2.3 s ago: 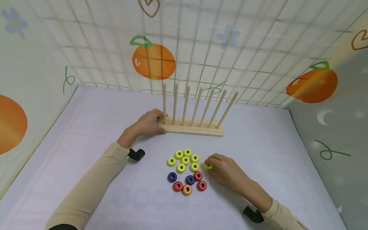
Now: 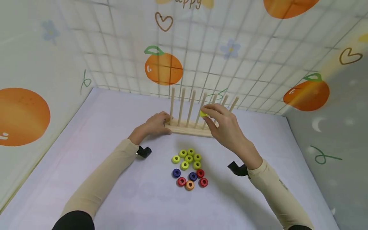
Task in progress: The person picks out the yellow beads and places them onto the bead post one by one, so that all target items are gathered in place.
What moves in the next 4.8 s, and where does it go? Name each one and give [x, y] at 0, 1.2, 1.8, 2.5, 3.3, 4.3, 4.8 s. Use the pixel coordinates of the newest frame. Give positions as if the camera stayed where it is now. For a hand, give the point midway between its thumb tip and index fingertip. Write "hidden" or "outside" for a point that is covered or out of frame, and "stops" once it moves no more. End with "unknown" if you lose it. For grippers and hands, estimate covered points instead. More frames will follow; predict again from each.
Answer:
yellow bead: [203, 113] [197, 94] [194, 97] [187, 127] stops
right hand: [201, 114] [194, 94] [190, 96] [190, 137] [189, 154] [187, 152] [187, 151]

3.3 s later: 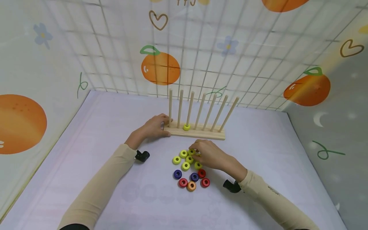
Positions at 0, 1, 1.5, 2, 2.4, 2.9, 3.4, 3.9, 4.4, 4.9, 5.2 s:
yellow bead: [191, 152] [191, 151] [191, 149] [191, 143] [194, 137] [195, 133] [197, 127] [198, 120] [198, 111] [196, 106] [194, 103]
right hand: [189, 154] [187, 153] [186, 151] [187, 144] [189, 139] [191, 134] [194, 127] [195, 120] [195, 110] [193, 106] [191, 102]

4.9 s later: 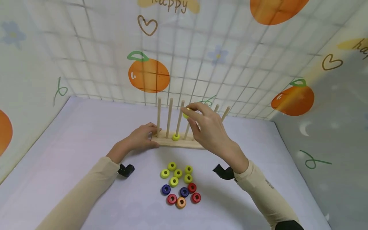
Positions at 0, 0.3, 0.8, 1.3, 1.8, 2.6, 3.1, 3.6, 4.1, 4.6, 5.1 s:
yellow bead: [187, 114] [184, 111] [182, 100] [177, 135] stops
yellow bead: [189, 169] [189, 169] [189, 169] [189, 169] [189, 169] [191, 165] [192, 153] [192, 131] [186, 102] [182, 100] [178, 131]
right hand: [184, 114] [181, 111] [180, 99] [179, 105] [181, 156] [188, 166] [188, 153] [188, 132] [184, 102] [179, 102] [180, 118]

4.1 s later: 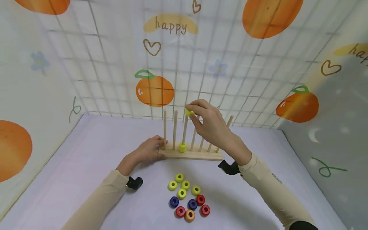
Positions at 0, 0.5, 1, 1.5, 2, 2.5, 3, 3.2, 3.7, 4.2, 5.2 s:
yellow bead: [189, 112] [186, 111] [183, 141] stops
yellow bead: [179, 178] [179, 178] [179, 178] [179, 178] [179, 178] [180, 177] [180, 176] [179, 176] [178, 173] [182, 163] [186, 155]
right hand: [187, 112] [183, 112] [184, 126] [182, 175] [176, 177] [175, 180] [174, 179] [174, 179] [174, 175] [177, 166] [181, 156]

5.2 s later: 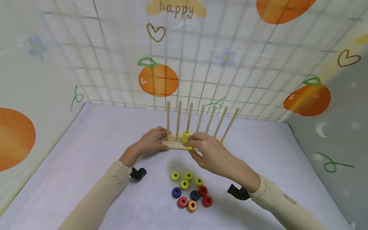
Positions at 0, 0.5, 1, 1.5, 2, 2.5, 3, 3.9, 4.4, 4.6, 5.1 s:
yellow bead: [189, 148] [189, 144] [193, 143] [198, 152] [193, 141] [192, 125] [191, 107] [189, 118] [187, 129] stops
right hand: [185, 149] [185, 146] [189, 145] [196, 156] [190, 144] [189, 127] [189, 108] [188, 104] [182, 133] [180, 153] [191, 177]

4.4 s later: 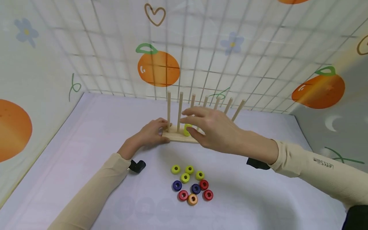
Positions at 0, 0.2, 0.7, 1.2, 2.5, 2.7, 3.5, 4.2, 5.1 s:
yellow bead: [200, 175] [200, 175] [200, 175] [201, 173] [206, 167] [208, 168] [211, 160] [206, 142] [201, 115]
right hand: [183, 128] [181, 148] [192, 172] [195, 175] [202, 169] [203, 170] [205, 161] [201, 145] [197, 116]

